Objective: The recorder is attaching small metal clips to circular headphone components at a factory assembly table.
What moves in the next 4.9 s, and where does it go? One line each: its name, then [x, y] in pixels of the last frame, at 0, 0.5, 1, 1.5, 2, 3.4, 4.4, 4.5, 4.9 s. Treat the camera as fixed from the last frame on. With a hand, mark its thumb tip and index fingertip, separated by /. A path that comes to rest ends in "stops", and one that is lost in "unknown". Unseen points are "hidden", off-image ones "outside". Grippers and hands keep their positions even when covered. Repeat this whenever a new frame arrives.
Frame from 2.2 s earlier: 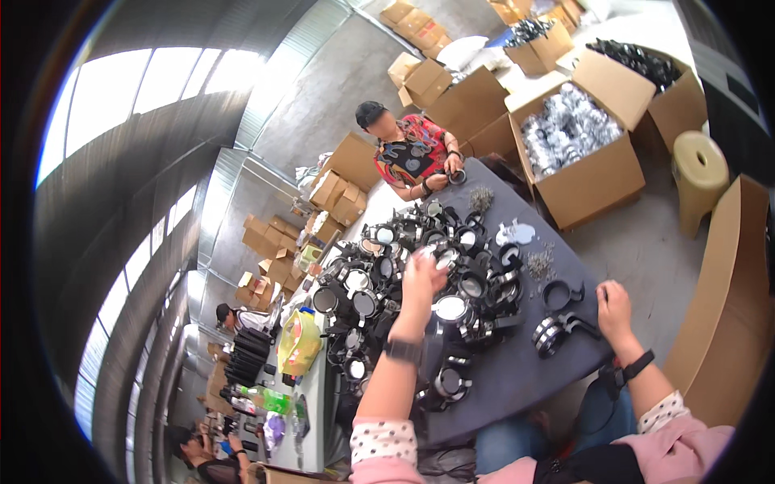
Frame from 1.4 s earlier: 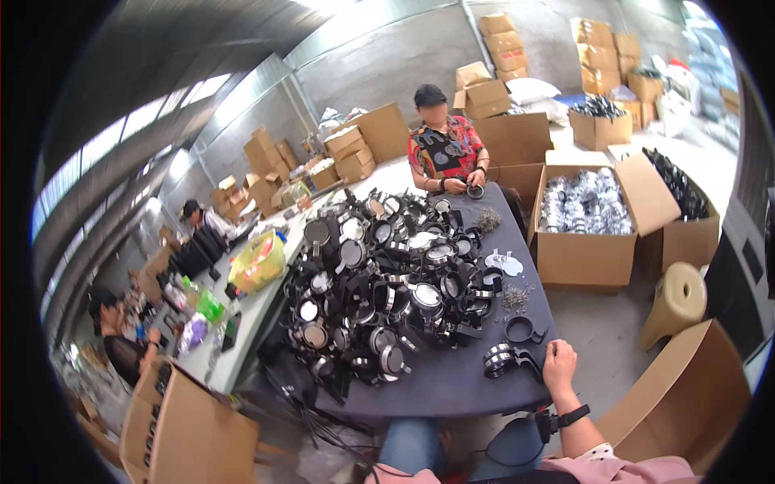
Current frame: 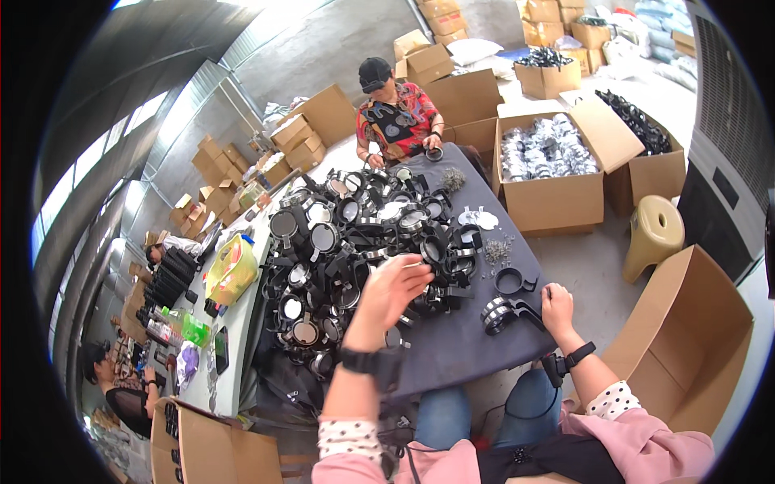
left hand: [397, 260]/[415, 260] [462, 227]/[473, 225] [406, 189]/[422, 181] [383, 194]/[404, 186] [359, 176]/[388, 163] [383, 173]/[404, 185] [374, 183]/[392, 178] [374, 183]/[392, 178] [376, 180]/[399, 175]
right hand: [543, 290]/[545, 292] [546, 290]/[548, 297] [432, 217]/[417, 200] [399, 221]/[398, 201] [380, 241]/[397, 221] [537, 291]/[541, 296] stops

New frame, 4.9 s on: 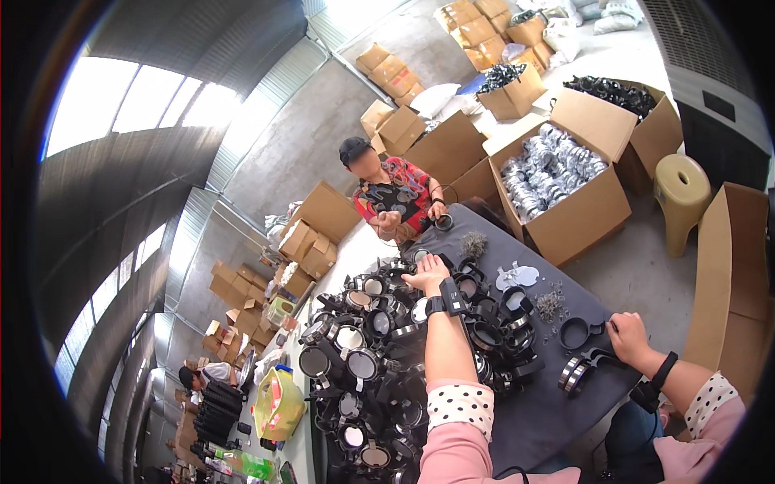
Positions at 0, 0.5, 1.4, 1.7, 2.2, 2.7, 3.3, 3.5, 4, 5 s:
black ring with steel band and handle: [576, 379] [576, 379] [576, 379] [576, 379] [576, 379] [588, 405] [553, 403] [538, 399] [534, 414] [515, 423]
round metal lid with tab: hidden hidden hidden hidden hidden hidden hidden hidden [507, 279] [539, 399]
small black hand tool: hidden hidden hidden hidden hidden hidden [602, 402] [564, 279] [577, 313] [604, 405]
few small metal pins: hidden hidden [435, 262] hidden hidden hidden hidden [528, 407] stops
left hand: [397, 276]/[418, 261] [399, 268]/[412, 252] [398, 271]/[429, 233] [505, 341]/[509, 362] [543, 393]/[536, 397] [540, 414]/[530, 398] [588, 403]/[570, 382] [579, 409]/[568, 397] [574, 432]/[567, 419] [570, 430]/[531, 403]
right hand: [607, 325]/[613, 330] [608, 327]/[614, 331] [607, 325]/[613, 329] [607, 315]/[613, 319] [611, 362]/[614, 355] [608, 362]/[613, 353] [588, 409]/[602, 395] [546, 296]/[552, 291] [519, 269]/[520, 268] [573, 419]/[573, 408]

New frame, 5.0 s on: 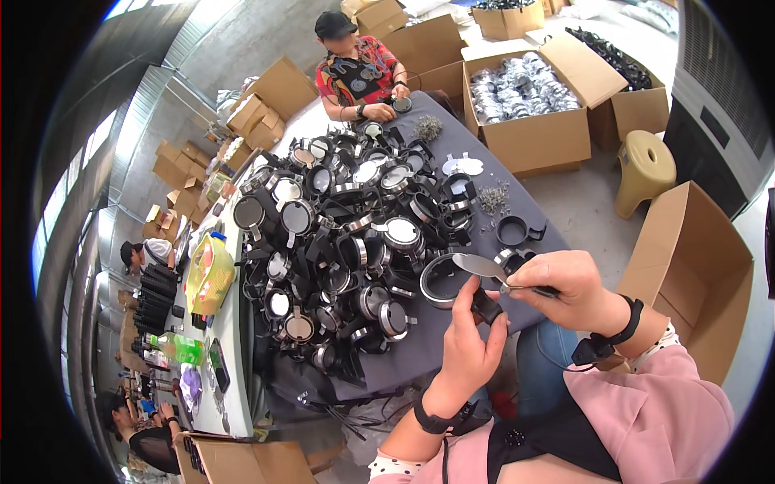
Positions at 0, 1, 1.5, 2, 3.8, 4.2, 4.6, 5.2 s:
black ring with steel band and handle: [452, 284] [454, 345] [469, 346] [471, 342] [466, 331] [471, 350] [473, 355] [470, 347]
round metal lid with tab: [478, 265] [456, 331] [468, 335] [471, 333] [465, 320] [469, 334] [469, 336] [467, 325]
small black hand tool: [545, 290] [535, 361] hidden hidden [518, 327] [522, 342] [514, 343] [502, 333]
left hand: [501, 318]/[466, 276] [511, 375]/[464, 342] [518, 381]/[483, 347] [513, 380]/[483, 347] [487, 355]/[463, 320] [509, 371]/[478, 332] [503, 381]/[481, 340] [478, 366]/[480, 339]
right hand: [510, 298]/[512, 283] [514, 371]/[497, 367] [520, 374]/[508, 371] [517, 377]/[509, 372] [495, 341]/[498, 333] [494, 356]/[501, 349] [493, 362]/[498, 346] [489, 372]/[497, 338]

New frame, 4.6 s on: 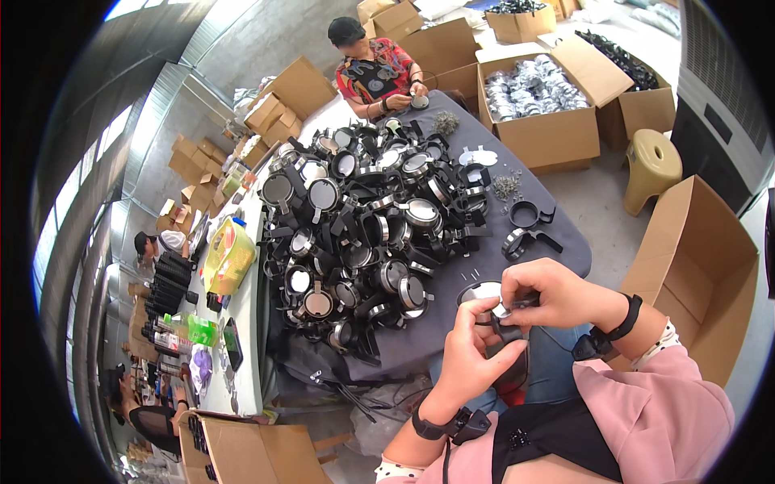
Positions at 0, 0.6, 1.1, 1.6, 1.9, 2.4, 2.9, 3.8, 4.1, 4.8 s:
black ring with steel band and handle: [488, 312] [485, 304] [430, 301] [420, 299] [437, 303] [459, 300] [459, 301] [463, 303] [464, 302] [458, 306]
round metal lid with tab: [484, 294] [483, 283] [428, 292] [417, 288] [435, 292] [459, 288] [458, 289] [461, 287] [462, 289] [456, 293]
small black hand tool: [527, 300] [515, 289] [494, 257] [489, 266] [486, 272] [513, 310] [516, 311] [509, 321] [510, 328] [503, 326]
small metal pin: [477, 272] [477, 272] [477, 272] [468, 260] [459, 276] [469, 318] [474, 318] [472, 315] hidden hidden
left hand: [516, 340]/[495, 301] [493, 322]/[494, 299] [433, 317]/[430, 304] [428, 316]/[422, 302] [423, 324]/[425, 304] [450, 326]/[451, 300] [458, 328]/[453, 302] [463, 324]/[462, 300] [468, 325]/[471, 300] [463, 326]/[471, 299]
right hand: [507, 318]/[512, 302] [503, 328]/[510, 294] [486, 277]/[485, 268] [483, 278]/[480, 275] [476, 285]/[476, 277] [481, 325]/[488, 316] [484, 323]/[490, 314] [496, 327]/[482, 311] [502, 329]/[474, 314] [493, 330]/[469, 316]

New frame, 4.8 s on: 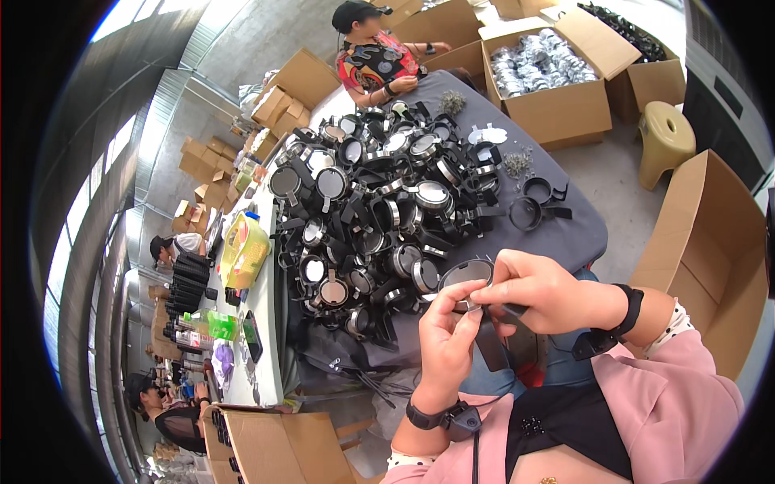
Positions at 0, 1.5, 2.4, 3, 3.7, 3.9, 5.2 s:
black ring with steel band and handle: [469, 290] [486, 290] [492, 283] [502, 283] [498, 293] stops
round metal lid with tab: [466, 277] [484, 276] [492, 269] [505, 270] [500, 286] stops
small black hand tool: [515, 310] [525, 306] [525, 297] [525, 282] hidden hidden hidden
left hand: [475, 310]/[483, 283] [475, 321]/[492, 277] [488, 306]/[507, 275] [509, 310]/[485, 272] [501, 304]/[489, 302] [505, 306]/[492, 307] [509, 306]/[494, 310]
right hand: [505, 314]/[479, 301] [516, 315]/[511, 302] [517, 305]/[498, 292] [517, 297]/[505, 281] [523, 300]/[522, 290] stops

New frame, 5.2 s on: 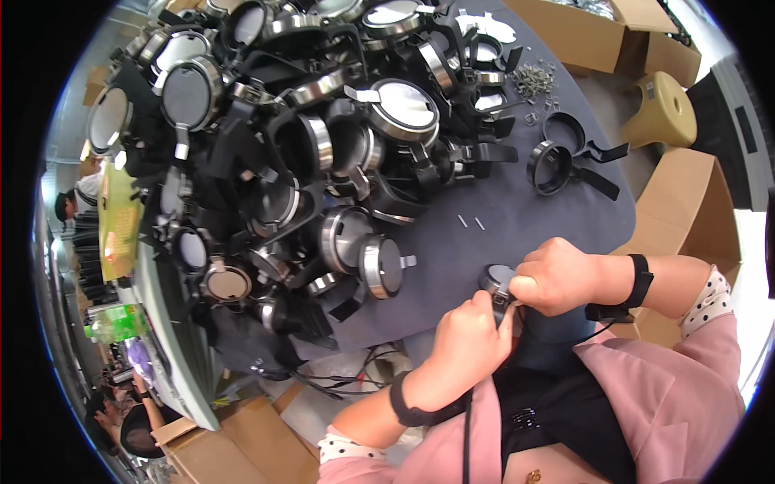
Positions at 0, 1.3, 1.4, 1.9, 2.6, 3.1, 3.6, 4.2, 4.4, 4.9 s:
black ring with steel band and handle: [498, 286] [277, 52] hidden hidden hidden hidden hidden hidden hidden hidden
black ring with steel band and handle: [551, 168] [550, 172] [539, 174] [535, 227] [497, 248] [501, 245] [506, 247] [555, 370] [560, 373] [559, 362]
round metal lid with tab: hidden hidden hidden hidden [472, 31] [464, 36] [589, 82] [593, 349] [595, 350] [572, 358]
small black hand tool: hidden hidden hidden hidden hidden hidden [642, 142] [647, 421] [646, 417] [646, 411]
left hand: [511, 310]/[489, 312] [290, 59]/[278, 51] [302, 50]/[284, 34] [553, 226]/[518, 186] [525, 284]/[525, 261] [528, 283]/[526, 257] [537, 278]/[534, 248] [612, 375]/[607, 399] [613, 378]/[616, 397] [605, 376]/[616, 383]
right hand: [523, 303]/[536, 290] [599, 190]/[605, 175] [583, 191]/[592, 175] [571, 256]/[579, 239] [478, 19]/[486, 20] [483, 35]/[480, 32] [613, 131]/[622, 115] [631, 404]/[651, 414] [629, 400]/[648, 412] [627, 395]/[640, 410]

